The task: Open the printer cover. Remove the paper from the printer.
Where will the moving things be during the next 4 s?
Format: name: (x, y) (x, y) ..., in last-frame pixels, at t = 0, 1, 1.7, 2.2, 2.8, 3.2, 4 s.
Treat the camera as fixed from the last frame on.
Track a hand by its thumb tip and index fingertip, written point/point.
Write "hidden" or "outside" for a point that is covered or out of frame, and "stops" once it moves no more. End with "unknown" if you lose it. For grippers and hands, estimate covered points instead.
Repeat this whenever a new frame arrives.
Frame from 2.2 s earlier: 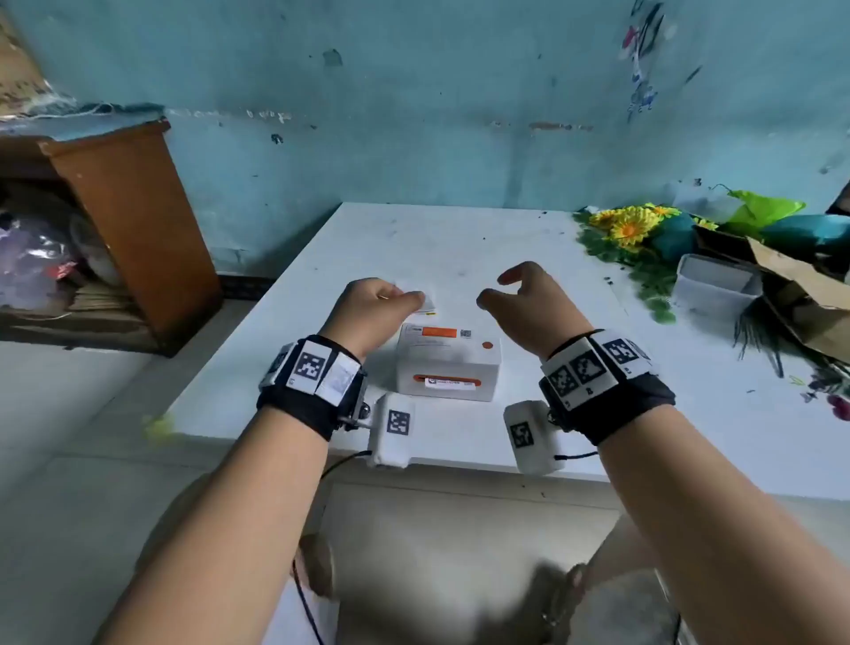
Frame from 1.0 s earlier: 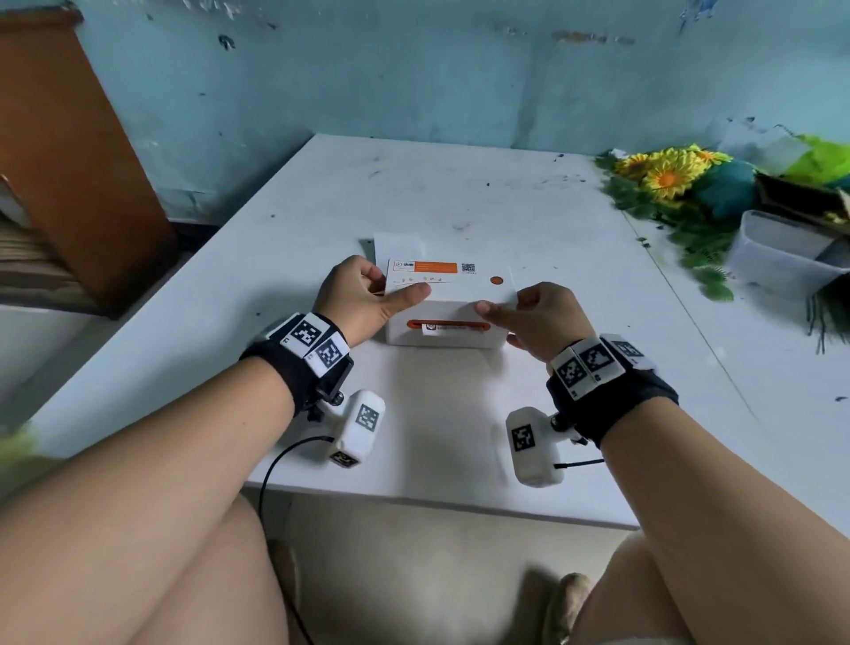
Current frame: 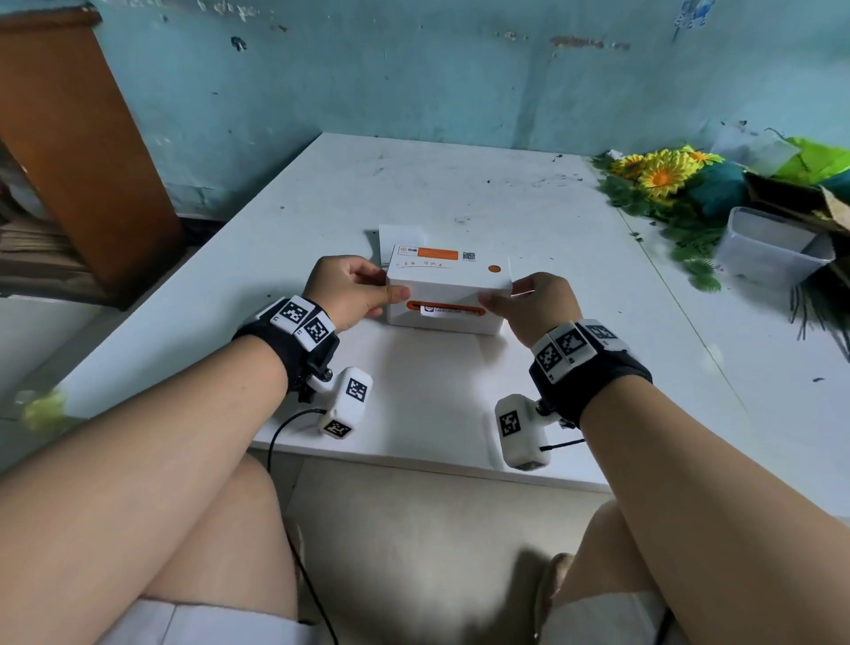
left hand: (407, 295)/(383, 284) (422, 310)/(389, 293) (420, 308)/(399, 297) (422, 300)/(391, 294) (430, 278)/(398, 285) (422, 234)/(401, 262) (438, 247)/(407, 244)
right hand: (484, 289)/(508, 291) (483, 300)/(516, 298) (486, 303)/(519, 302) (492, 304)/(522, 303) (500, 284)/(524, 296) (521, 259)/(519, 272) (523, 264)/(527, 245)

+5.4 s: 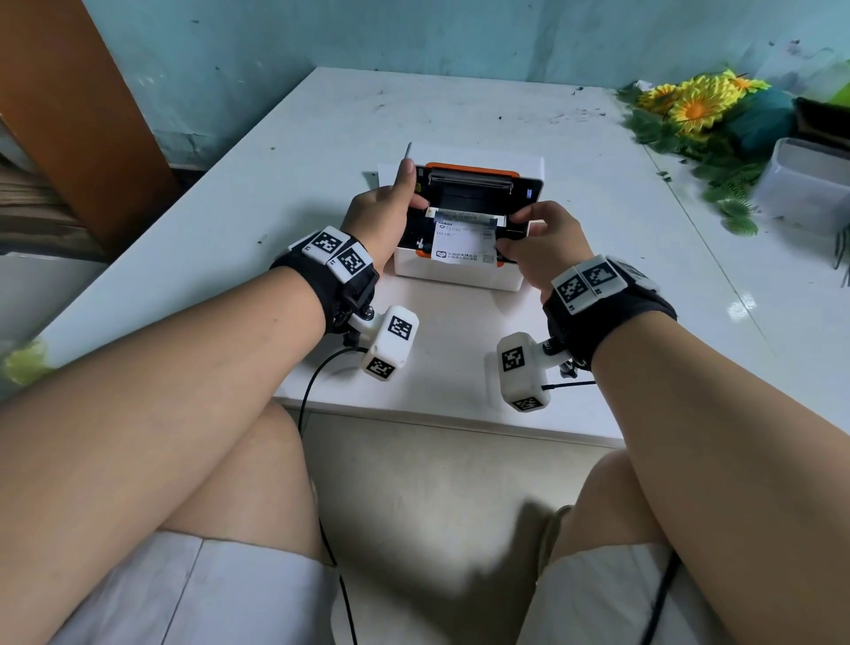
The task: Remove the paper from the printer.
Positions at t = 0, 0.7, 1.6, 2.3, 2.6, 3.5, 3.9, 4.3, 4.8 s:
white label printer with orange trim: (467, 226) (467, 220) (465, 213) (466, 214) (468, 219) (495, 235) stops
printed shipping label: (464, 239) (464, 239) (445, 235) (450, 235) (466, 227) (477, 184) (502, 155) (571, 183) (585, 265)
left hand: (408, 160)/(429, 207) (434, 228)/(424, 214) (421, 232)/(417, 219) (422, 234)/(418, 223) (423, 234)/(419, 222) (446, 178)/(460, 195) (469, 171)/(467, 194) (493, 195)/(499, 195) (508, 211)/(511, 207)
right hand: (500, 243)/(512, 222) (505, 240)/(506, 206) (464, 260)/(452, 240) (488, 236)/(496, 255) (504, 228)/(511, 243) (509, 171)/(511, 168) (521, 189)/(530, 181) (590, 202)/(587, 227) (606, 274)/(617, 274)

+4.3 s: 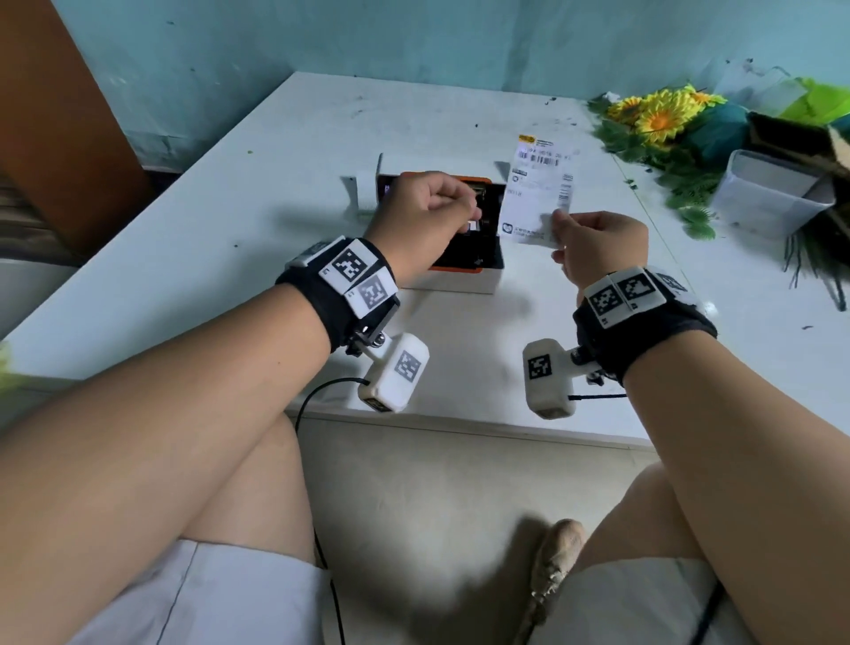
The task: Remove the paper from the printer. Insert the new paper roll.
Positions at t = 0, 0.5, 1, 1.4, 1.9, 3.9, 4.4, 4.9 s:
white label printer with orange trim: (465, 242) (465, 242) (465, 242) (465, 242) (434, 222) (441, 209) (409, 218) (402, 216)
printed shipping label: (538, 190) (555, 268) (547, 280) (516, 289) hidden hidden hidden hidden
blank white label paper: (367, 190) (367, 190) (367, 190) (367, 190) (367, 190) (385, 183) hidden hidden
left hand: (465, 200)/(471, 201) (479, 216)/(483, 212) (425, 214)/(430, 212) (360, 196)/(351, 207) (395, 240)/(402, 234) (387, 227)/(392, 202) unknown
right hand: (558, 208)/(555, 232) (575, 276)/(586, 277) (567, 255)/(574, 254) (495, 228)/(487, 234) (459, 220)/(460, 230) (494, 214)/(504, 201) (485, 225)/(471, 204) (489, 226)/(471, 212)

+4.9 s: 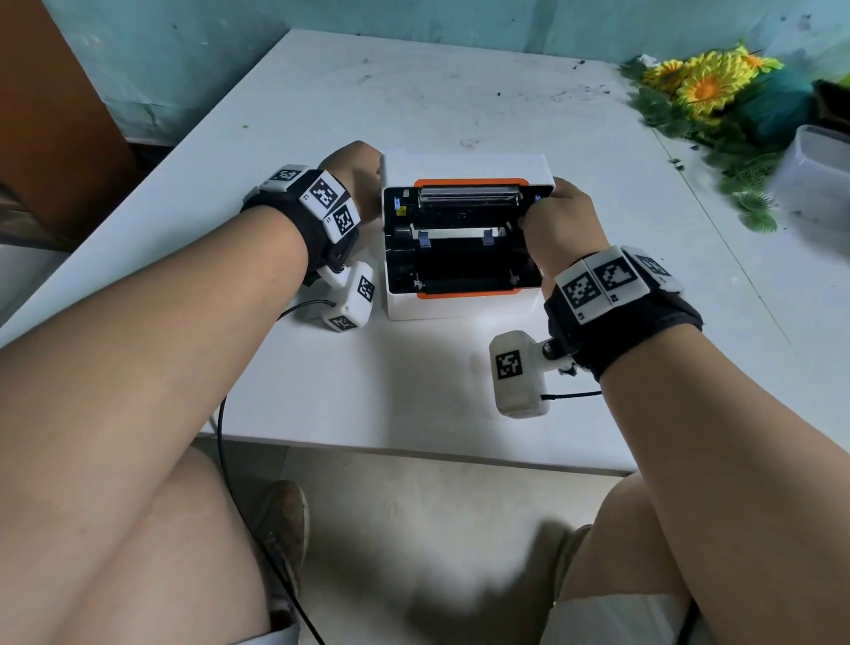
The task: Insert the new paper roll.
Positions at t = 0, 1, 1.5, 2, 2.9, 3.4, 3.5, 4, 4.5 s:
white label printer with orange trim: (464, 237) (487, 235) (485, 235) (487, 233) (486, 233) (454, 241) (453, 240) (454, 250) (454, 250)
blank white label paper: hidden (393, 184) (384, 176) (393, 179) (392, 190) (400, 148) (400, 148) (414, 156) (446, 245)
left hand: (385, 193)/(380, 186) (391, 214)/(391, 200) (361, 199)/(382, 204) (393, 210)/(388, 194) (377, 191)/(382, 187) (395, 184)/(402, 173) (389, 187)/(404, 187) (413, 180)/(409, 188) (409, 188)/(429, 212)
right hand: (538, 226)/(513, 205) (529, 241)/(541, 215) (545, 235)/(550, 208) (556, 224)/(552, 221) (562, 219)/(557, 211) (504, 241)/(498, 215) (517, 243)/(494, 224) (543, 150)/(491, 215) (521, 158)/(494, 181)

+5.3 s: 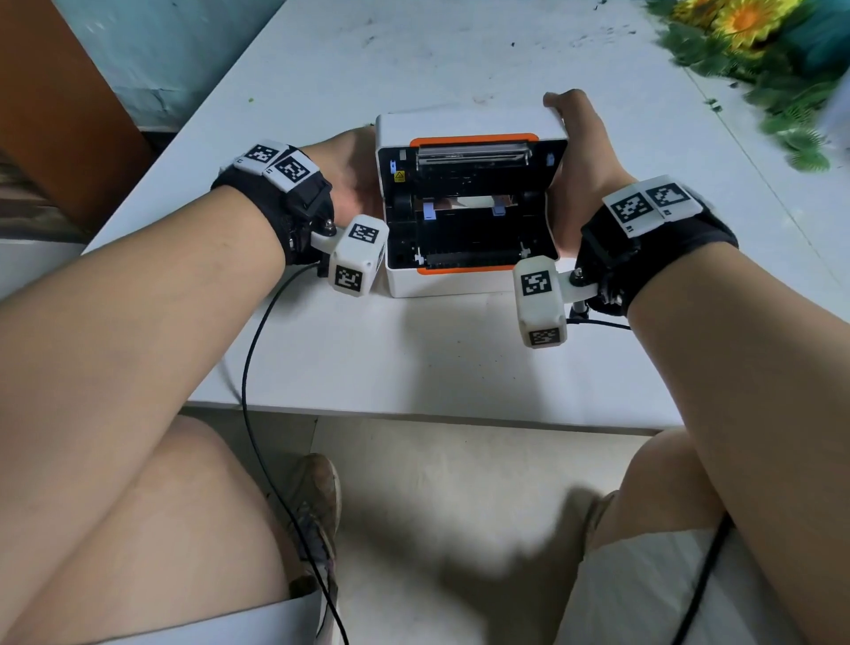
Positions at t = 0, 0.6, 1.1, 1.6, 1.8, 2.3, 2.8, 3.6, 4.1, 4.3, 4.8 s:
blank white label paper: (471, 202) (471, 203) (479, 208) (452, 113) (471, 103) (458, 108) stops
left hand: (406, 143)/(435, 164) (426, 147)/(442, 169) (416, 149)/(450, 176) (397, 163)/(413, 178) (394, 146)/(393, 168) (437, 88)/(429, 140) (434, 111)/(436, 149) (430, 112)/(445, 156) (427, 107)/(442, 150) (433, 110)/(438, 149) (436, 113)/(434, 147)
right hand: (534, 102)/(513, 129) (536, 89)/(504, 146) (534, 108)/(511, 163) (536, 115)/(518, 164) (531, 115)/(528, 168) (538, 121)/(521, 158) (538, 122)/(517, 164) (537, 122)/(509, 157) (537, 126)/(515, 158) (540, 122)/(511, 160) (535, 123)/(501, 155)

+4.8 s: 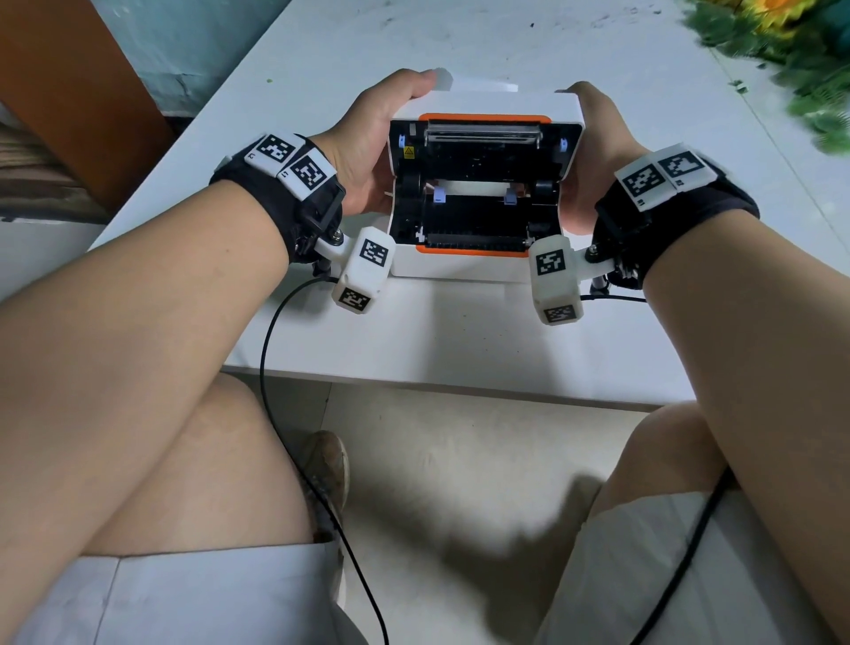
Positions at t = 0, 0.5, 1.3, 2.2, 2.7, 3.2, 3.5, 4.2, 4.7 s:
blank white label paper: (473, 84) (467, 86) (464, 86) (473, 186) (474, 188) (473, 189) (473, 191) (474, 194) (475, 198)
left hand: (447, 86)/(447, 124) (431, 87)/(454, 129) (435, 87)/(448, 141) (434, 88)/(452, 149) (432, 89)/(448, 149) (432, 91)/(457, 153) (435, 93)/(456, 152) (435, 86)/(450, 143) (430, 84)/(450, 148)
right hand: (547, 97)/(511, 130) (560, 96)/(516, 133) (574, 96)/(517, 133) (579, 99)/(523, 133) (581, 101)/(539, 144) (574, 98)/(546, 134) (576, 100)/(533, 138) (558, 96)/(519, 135) (572, 111)/(522, 139)

